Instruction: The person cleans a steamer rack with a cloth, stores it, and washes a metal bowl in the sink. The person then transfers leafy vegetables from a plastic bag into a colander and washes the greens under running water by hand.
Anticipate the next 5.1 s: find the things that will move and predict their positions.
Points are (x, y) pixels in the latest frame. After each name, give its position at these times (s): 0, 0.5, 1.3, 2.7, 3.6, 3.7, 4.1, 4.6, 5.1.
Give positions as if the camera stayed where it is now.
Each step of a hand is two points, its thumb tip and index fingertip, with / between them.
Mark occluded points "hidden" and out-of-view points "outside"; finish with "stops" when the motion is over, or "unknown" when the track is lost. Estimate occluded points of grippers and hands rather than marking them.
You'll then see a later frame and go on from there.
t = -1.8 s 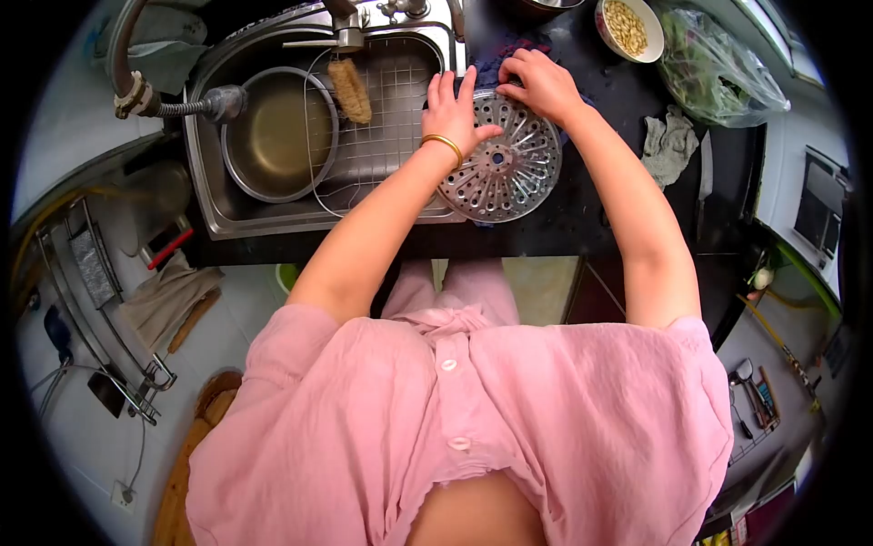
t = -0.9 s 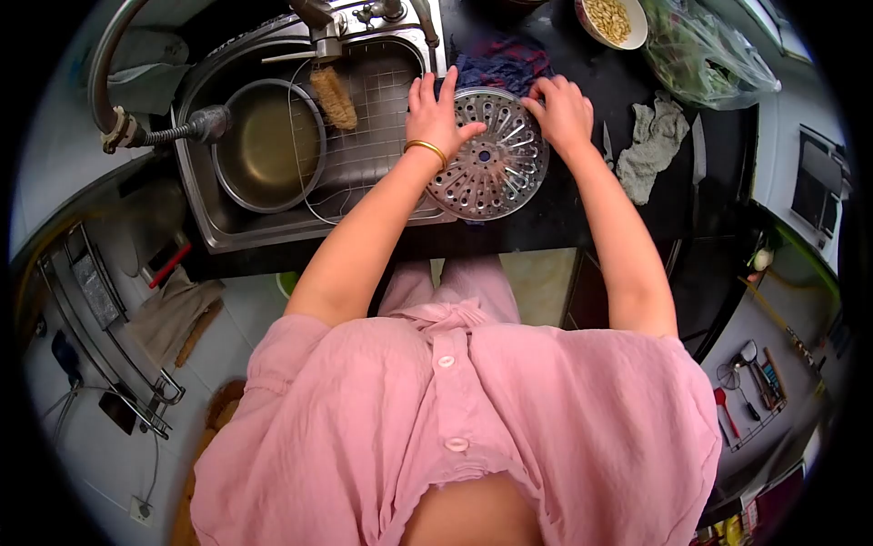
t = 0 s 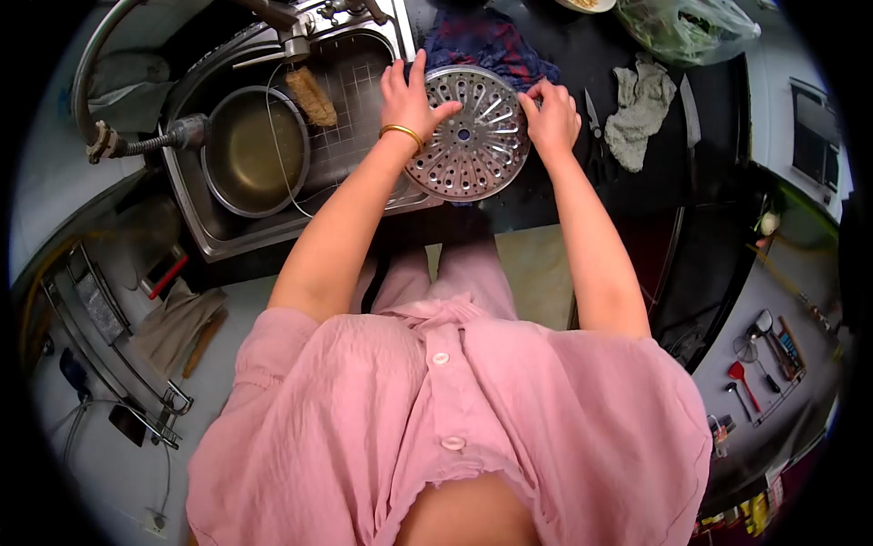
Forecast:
round perforated metal steamer rack: (464, 134) (463, 134) (463, 134) (441, 103) stops
left hand: (457, 107)/(419, 53) (456, 106)/(418, 52) (438, 104)/(400, 70) (472, 124)/(472, 57) unknown
right hand: (522, 97)/(534, 99) (531, 126)/(542, 130) (517, 175)/(527, 179) (511, 78)/(525, 75) (514, 99)/(527, 101) (513, 107)/(526, 109) (512, 125)/(523, 126) (515, 110)/(526, 114) (516, 112)/(526, 117)

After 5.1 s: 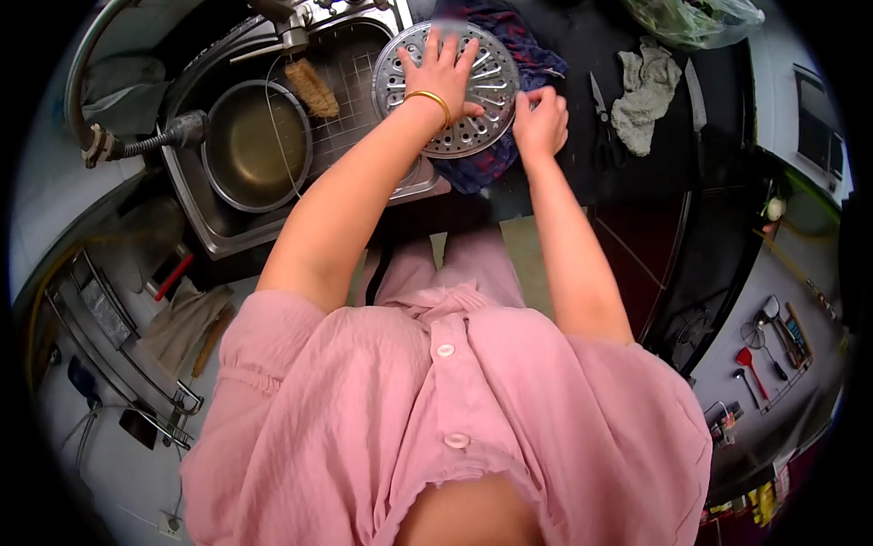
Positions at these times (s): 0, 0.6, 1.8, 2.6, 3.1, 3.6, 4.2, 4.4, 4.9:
round perforated metal steamer rack: (445, 90) (446, 90) (452, 107) (451, 105) (451, 105) (451, 105) (452, 105) (452, 105) hidden
steel wool scrubber: hidden hidden (541, 88) (531, 74) hidden hidden (539, 106) (540, 89) (533, 103)
right hand: (522, 97)/(532, 102) (501, 135)/(513, 140) (525, 81)/(537, 81) (517, 74)/(530, 70) (525, 91)/(540, 89) (522, 83)/(535, 83) (525, 96)/(537, 96) (526, 86)/(535, 84) (519, 94)/(530, 79)

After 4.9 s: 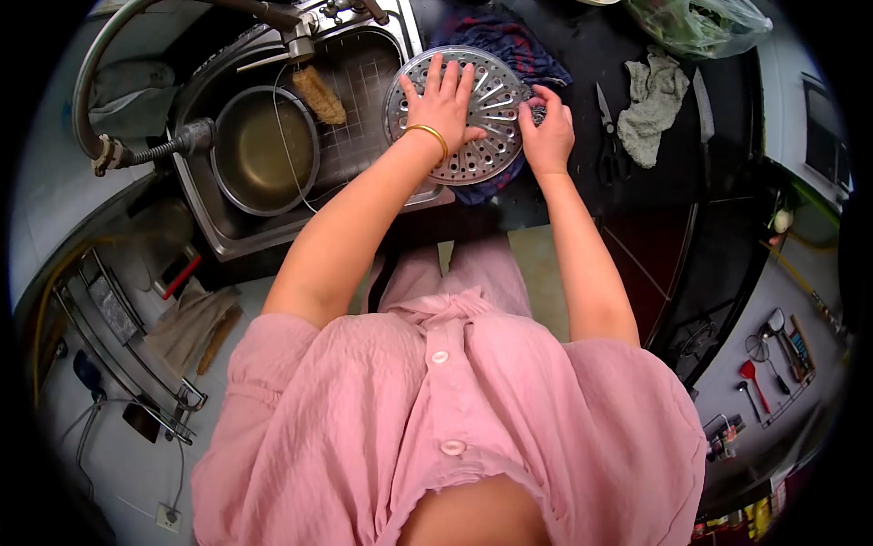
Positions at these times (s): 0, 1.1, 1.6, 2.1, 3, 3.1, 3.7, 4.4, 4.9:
steel wool scrubber: (537, 115) (544, 107) (542, 93) hidden hidden hidden hidden hidden hidden
right hand: (523, 106)/(534, 91) (524, 100)/(535, 103) (526, 89)/(537, 92) (524, 84)/(537, 89) (525, 138)/(536, 147) (521, 145)/(531, 154) (528, 126)/(539, 135) (529, 110)/(541, 117) (527, 131)/(538, 138)

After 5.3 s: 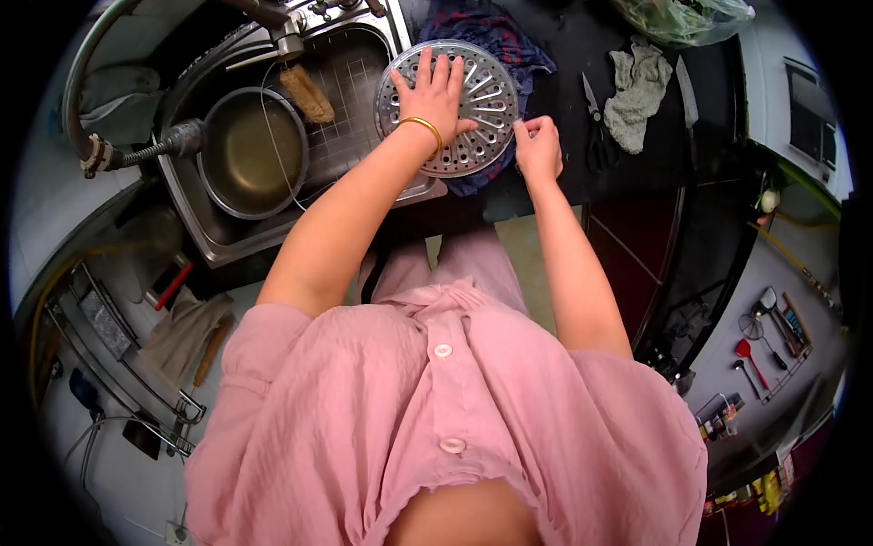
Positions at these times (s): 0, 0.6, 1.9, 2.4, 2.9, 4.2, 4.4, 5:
left hand: (474, 123)/(458, 59) (473, 121)/(459, 59) (479, 114)/(468, 52) (480, 122)/(480, 54) stops
right hand: (516, 119)/(529, 125) (514, 78)/(526, 81) (513, 67)/(525, 69) (511, 61)/(528, 63) (516, 79)/(531, 84) (522, 91)/(536, 99) (519, 109)/(532, 117) (523, 115)/(533, 122)

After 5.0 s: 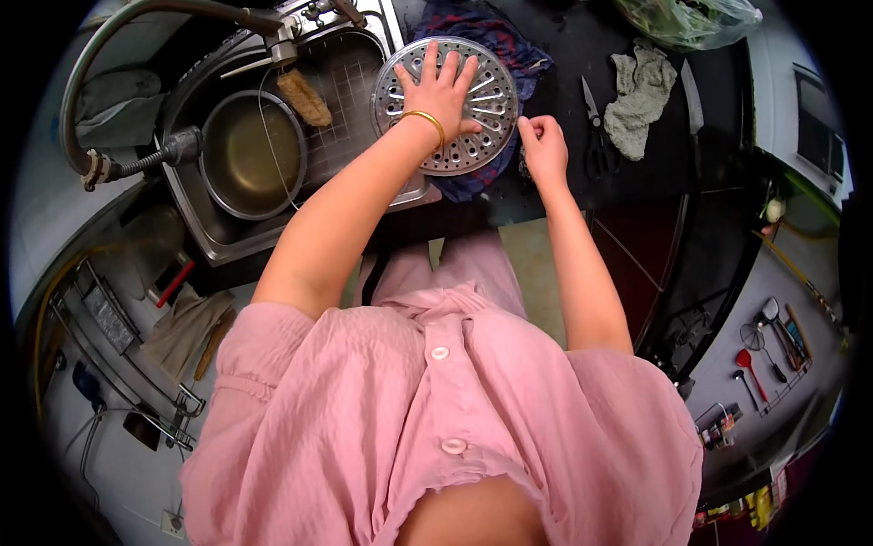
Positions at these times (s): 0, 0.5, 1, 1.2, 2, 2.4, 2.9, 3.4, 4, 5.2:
round perforated metal steamer rack: (445, 106) (447, 108) (435, 140) (433, 141) (433, 138) (431, 139) hidden hidden (432, 141) (433, 143)
steel wool scrubber: (525, 164) (520, 160) (523, 154) (525, 143) hidden hidden hidden hidden (512, 185) (540, 151)
left hand: (477, 123)/(474, 58) (417, 101)/(386, 67) (382, 159)/(361, 149) (422, 152)/(391, 104) (478, 148)/(470, 79) (477, 148)/(467, 79) unknown
right hand: (520, 120)/(530, 127) (514, 119)/(518, 117) (516, 114)/(522, 112) (511, 106)/(515, 102) (498, 109)/(510, 108) (497, 105)/(508, 106) (502, 118)/(514, 120) (504, 159)/(514, 164) (502, 145)/(514, 151) (532, 112)/(543, 118)

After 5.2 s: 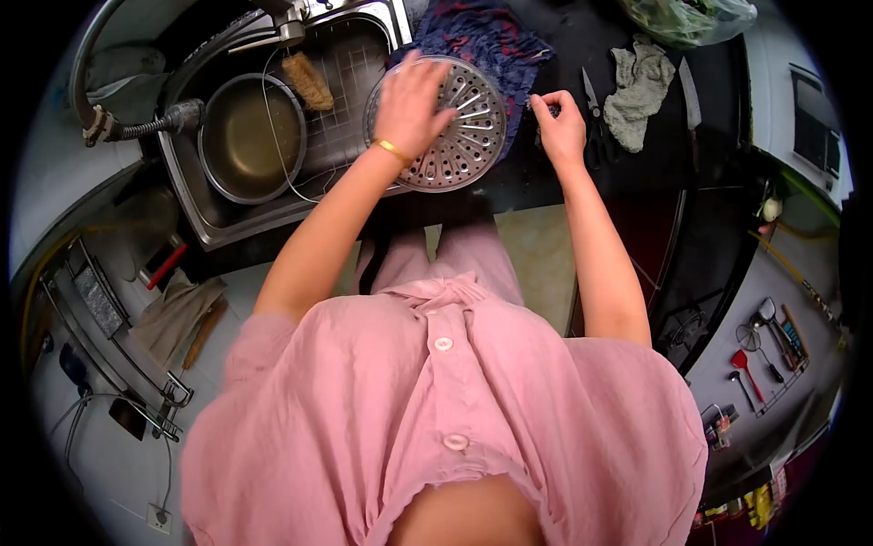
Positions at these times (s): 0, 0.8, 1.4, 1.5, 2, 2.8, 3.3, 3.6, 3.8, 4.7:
round perforated metal steamer rack: (436, 124) (345, 148) (239, 142) (265, 125) (279, 123) (211, 173) (239, 173) (257, 166) (265, 163) (289, 153)
steel wool scrubber: (542, 138) (528, 108) (518, 86) stops
left hand: (453, 112)/(445, 62) (277, 189)/(290, 175) (227, 177)/(232, 178) (254, 161)/(252, 165) (248, 143)/(253, 148) (208, 215)/(209, 199) (210, 223)/(219, 199) (220, 208)/(231, 188) (228, 199)/(239, 181) (241, 172)/(252, 160)
right hand: (534, 99)/(544, 105) (456, 77)/(458, 59) (287, 106)/(286, 91) (308, 117)/(309, 105) (321, 155)/(322, 145) (268, 164)/(269, 156) (281, 137)/(288, 137) (310, 134)/(313, 138) (324, 134)/(324, 139) (366, 134)/(359, 139)

